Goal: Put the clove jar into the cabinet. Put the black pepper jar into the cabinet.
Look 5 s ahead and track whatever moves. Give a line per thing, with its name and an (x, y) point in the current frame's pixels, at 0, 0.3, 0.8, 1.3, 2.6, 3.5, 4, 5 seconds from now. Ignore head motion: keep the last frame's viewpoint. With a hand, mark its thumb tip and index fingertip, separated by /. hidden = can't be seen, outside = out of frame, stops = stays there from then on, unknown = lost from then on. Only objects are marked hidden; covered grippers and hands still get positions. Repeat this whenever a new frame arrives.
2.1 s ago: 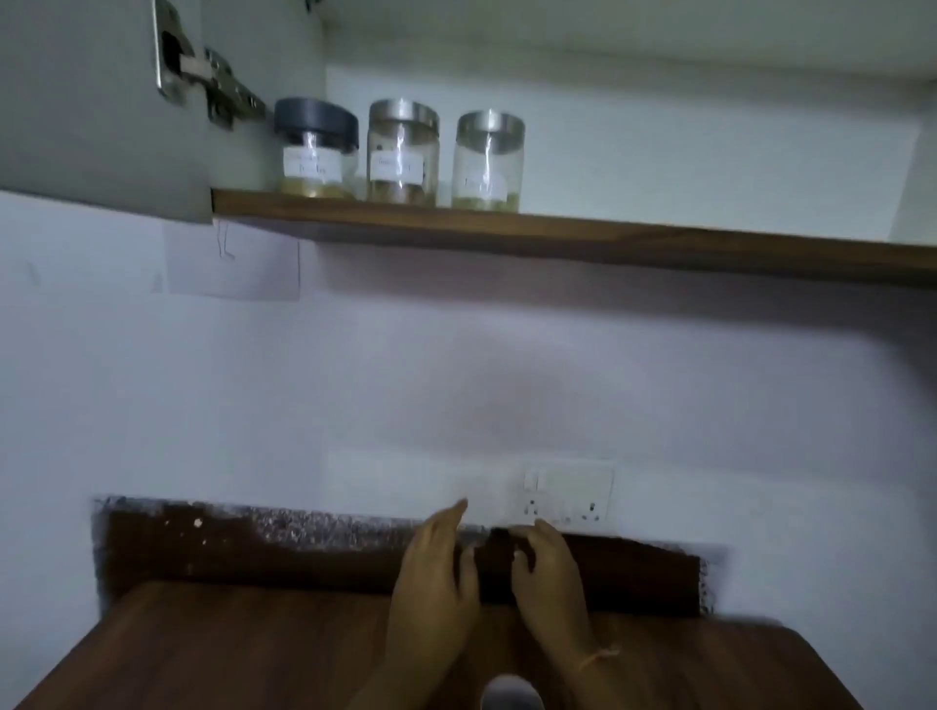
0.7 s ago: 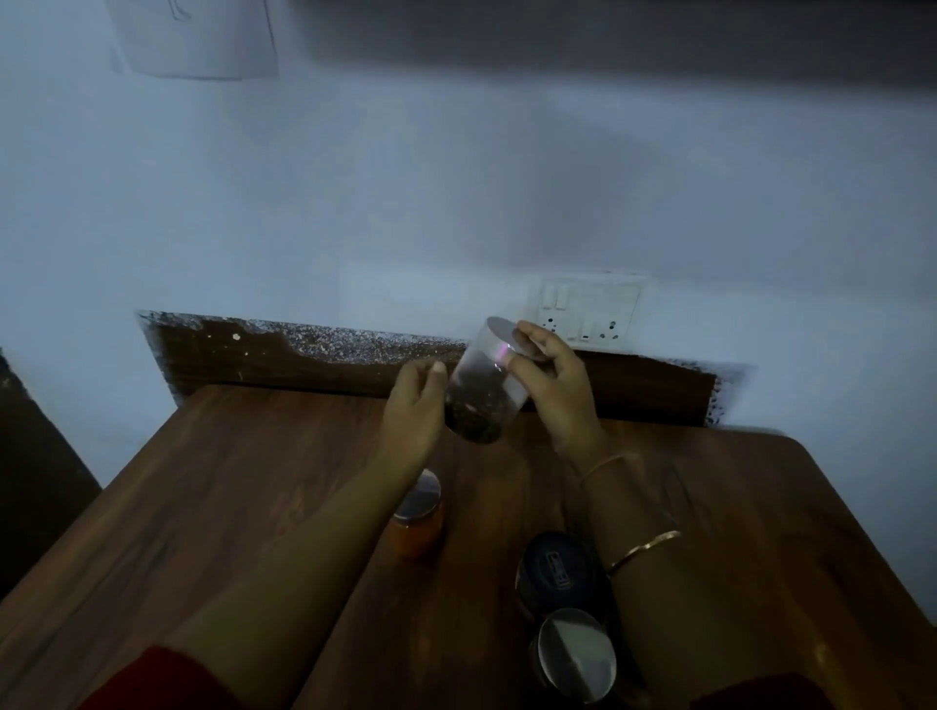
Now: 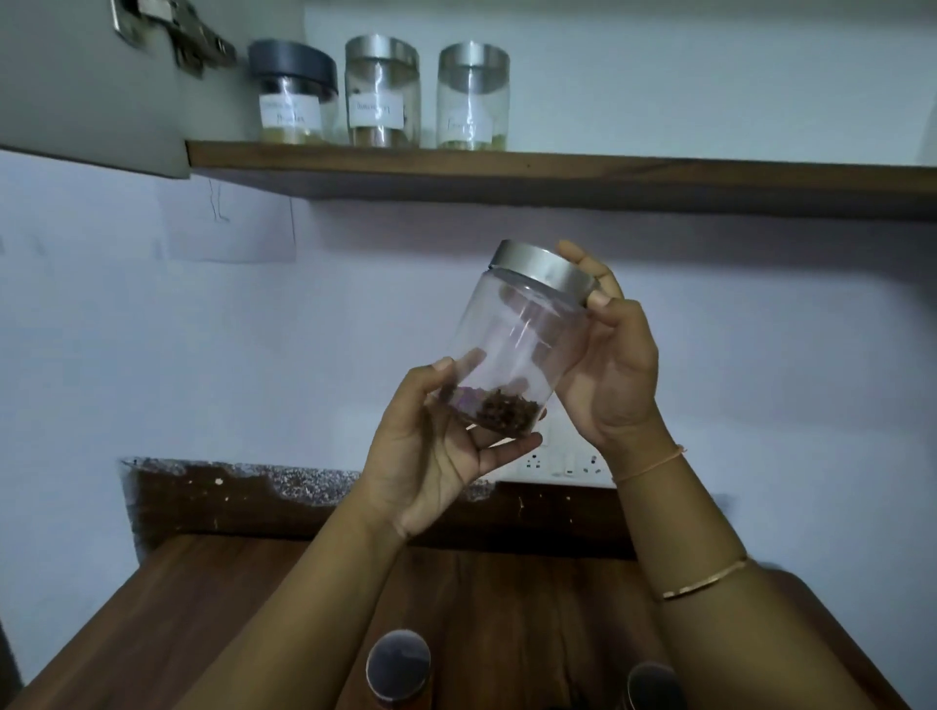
steel-lidded cloves jar: (517, 340) (485, 299) (519, 272) (514, 256) (538, 186) (569, 88) (561, 107) hidden
left hand: (469, 371)/(503, 354) (515, 363)/(445, 302) (574, 393)/(479, 285) (567, 348)/(467, 250) (554, 288)/(472, 189) (485, 174)/(488, 153) (484, 173)/(487, 151) (546, 473)/(549, 431)
right hand: (580, 294)/(552, 253) (557, 288)/(558, 264) (548, 263)/(521, 254) (577, 249)/(491, 248) (535, 228)/(530, 220) (540, 94)/(572, 102) (532, 125)/(566, 132) (564, 553)/(552, 539)

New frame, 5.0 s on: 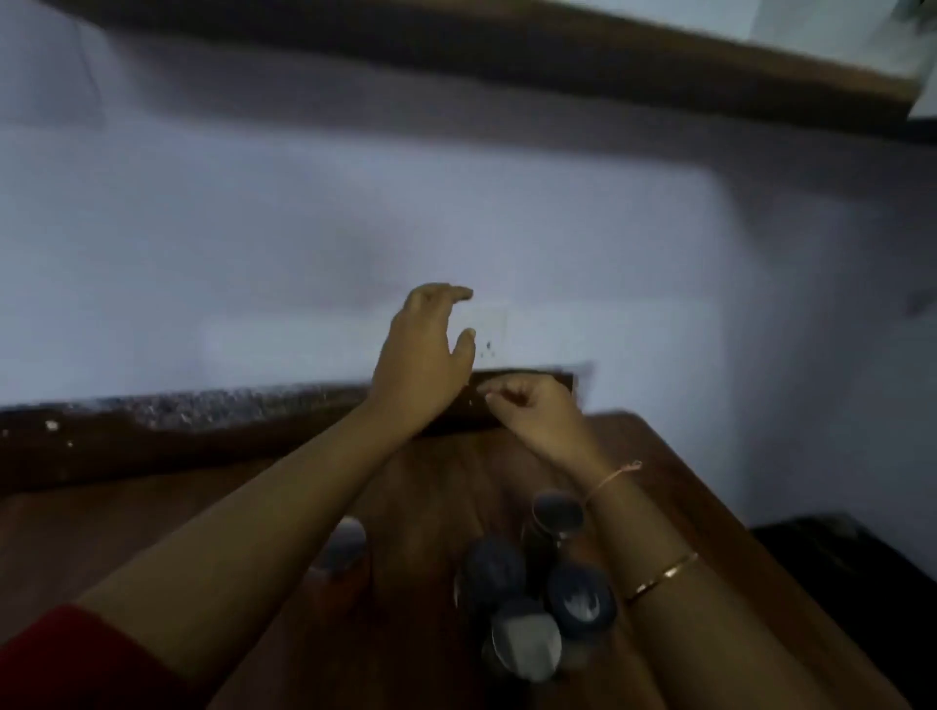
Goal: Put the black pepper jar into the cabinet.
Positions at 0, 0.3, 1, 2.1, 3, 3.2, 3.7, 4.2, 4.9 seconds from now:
steel-lidded black pepper jar: (521, 650) (521, 650) (522, 596) (674, 252) (661, 218) (651, 216) (669, 118) outside outside
left hand: (470, 327)/(469, 288) (473, 528)/(482, 510) (473, 532)/(478, 516) (684, 304)/(625, 254) (677, 281)/(601, 223) (670, 280)/(597, 221) (673, 207)/(613, 113) outside outside
right hand: (488, 398)/(474, 391) (489, 591)/(501, 582) (512, 585)/(528, 537) (709, 207)/(653, 211) (706, 171)/(630, 178) (685, 165)/(632, 176) (618, 143)/(641, 88) outside outside

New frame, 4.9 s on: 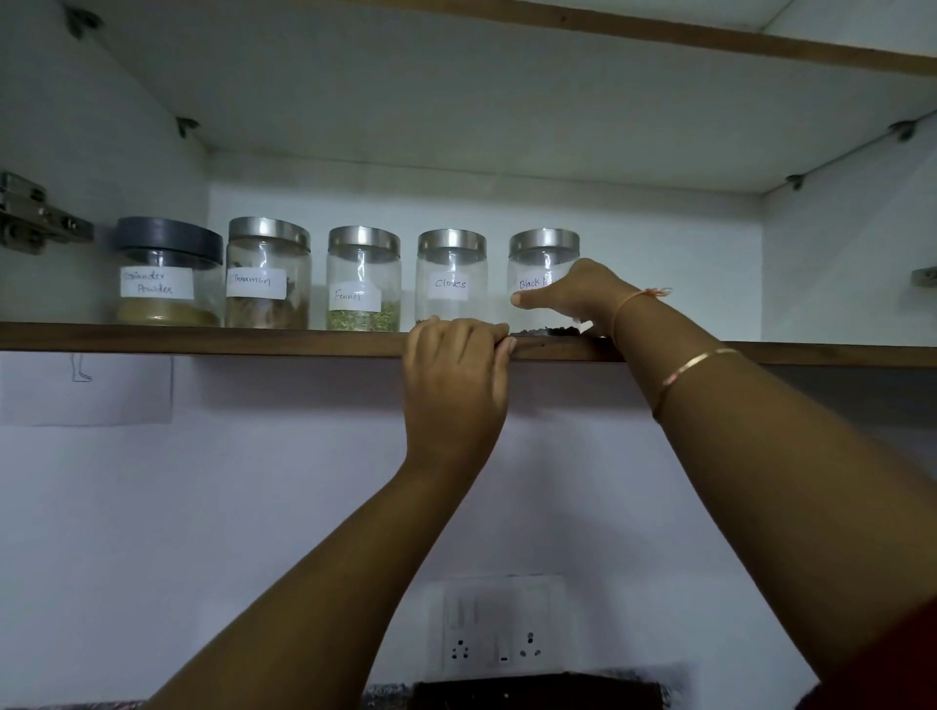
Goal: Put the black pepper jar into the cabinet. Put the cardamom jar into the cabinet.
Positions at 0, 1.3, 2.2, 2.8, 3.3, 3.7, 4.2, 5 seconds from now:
steel-lidded jar labelled cinnamon: outside outside outside (515, 708) (523, 647) (521, 643) (530, 645) (585, 449)
left hand: (501, 340)/(495, 343) outside/(530, 709) outside (439, 678)/(483, 675) outside/(493, 655) outside/(471, 637) outside/(485, 656) (621, 521)/(548, 443)
right hand: (508, 295)/(537, 287) (547, 691)/(534, 644) outside (556, 653)/(529, 607) (564, 563)/(539, 534) (588, 601)/(508, 586) (604, 606)/(516, 591) (552, 475)/(595, 407)

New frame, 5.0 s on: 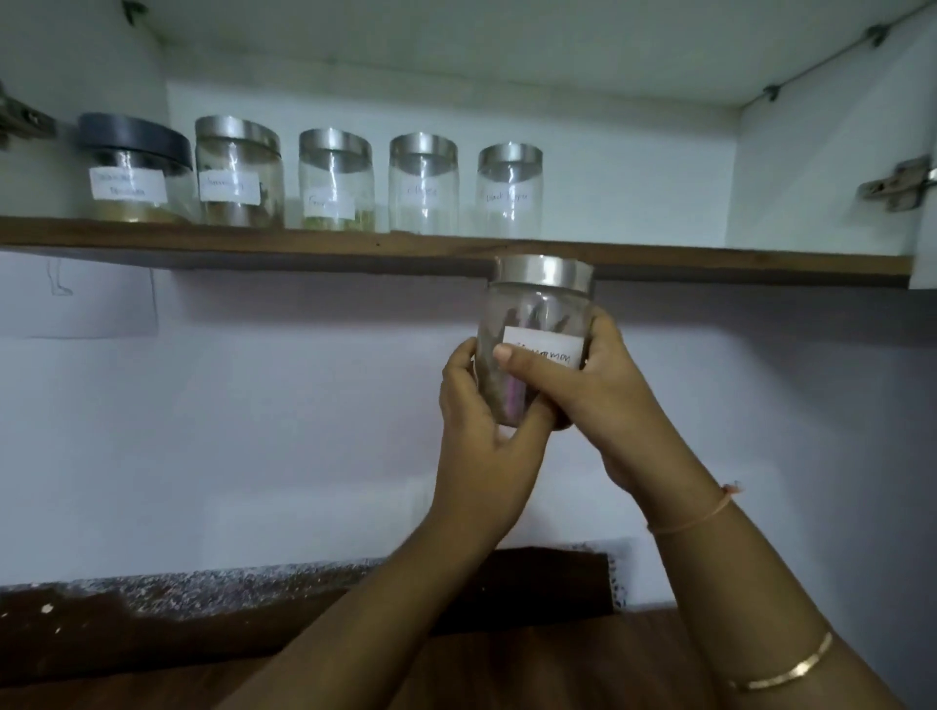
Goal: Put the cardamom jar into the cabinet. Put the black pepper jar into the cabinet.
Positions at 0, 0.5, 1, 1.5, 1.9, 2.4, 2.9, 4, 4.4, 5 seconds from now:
steel-lidded jar labelled cinnamon: (534, 341) (631, 162) (597, 197) (583, 207) stops
grey-lidded black pepper jar: outside outside outside outside outside outside outside (500, 560) (527, 480) (533, 467)
left hand: (555, 388)/(500, 331) (540, 259)/(537, 218) (541, 259)/(529, 251) (543, 263)/(529, 255) (531, 287)/(537, 234) (434, 600)/(436, 535) outside (456, 529)/(476, 510) (552, 510)/(488, 443) (572, 520)/(488, 442)
right hand: (499, 352)/(542, 301) (599, 165)/(655, 125) (563, 210)/(582, 207) (555, 221)/(586, 225) (583, 236)/(602, 251) (468, 534)/(482, 492) outside (536, 511)/(539, 443) (604, 411)/(541, 387) (599, 413)/(527, 401)

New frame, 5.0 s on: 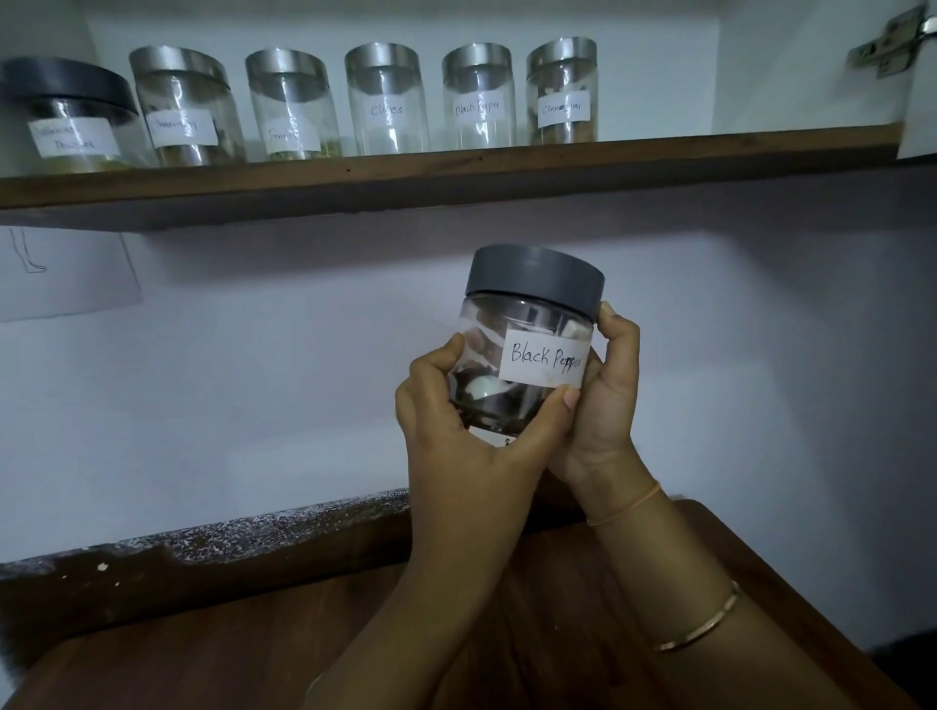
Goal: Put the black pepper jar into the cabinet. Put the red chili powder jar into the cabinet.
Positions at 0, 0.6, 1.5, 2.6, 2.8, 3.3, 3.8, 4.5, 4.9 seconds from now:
grey-lidded black pepper jar: (526, 343) (526, 340) (667, 63) (640, 103) (642, 102) (643, 94) stops
left hand: (570, 402)/(484, 340) (551, 393)/(482, 346) (590, 168)/(581, 113) (562, 150)/(548, 154) (565, 152)/(548, 156) (536, 233)/(547, 173) (372, 534)/(367, 503) outside outside/(229, 702)
right hand: (590, 306)/(519, 304) (598, 297)/(531, 295) (633, 79)/(691, 12) (614, 119)/(639, 102) (607, 103)/(690, 72) (579, 125)/(612, 112) (377, 496)/(399, 449) outside/(320, 659) outside/(342, 639)

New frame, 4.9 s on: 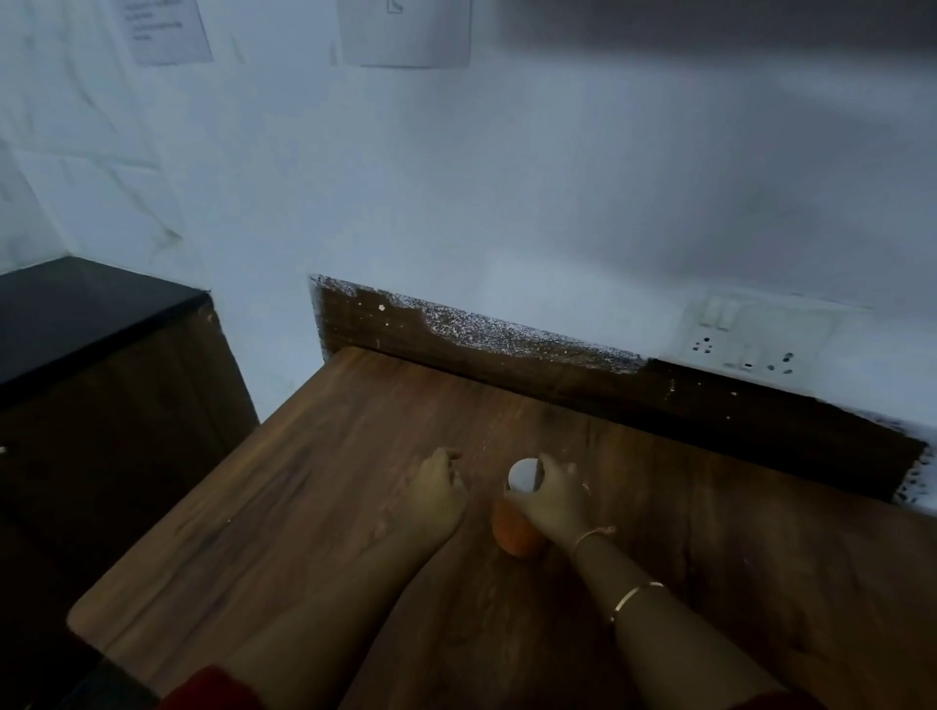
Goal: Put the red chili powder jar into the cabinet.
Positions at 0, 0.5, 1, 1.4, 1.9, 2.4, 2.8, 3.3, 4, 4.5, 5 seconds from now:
red chilli powder jar: (521, 508) (624, 365) (906, 320) outside outside outside outside hidden hidden hidden hidden
left hand: (452, 468)/(457, 445) (585, 378)/(567, 345) (721, 307)/(745, 307) (840, 301)/outside outside outside outside outside outside outside outside
right hand: (501, 488)/(540, 450) (636, 308)/(643, 319) (930, 174)/(899, 184) outside outside outside outside unknown

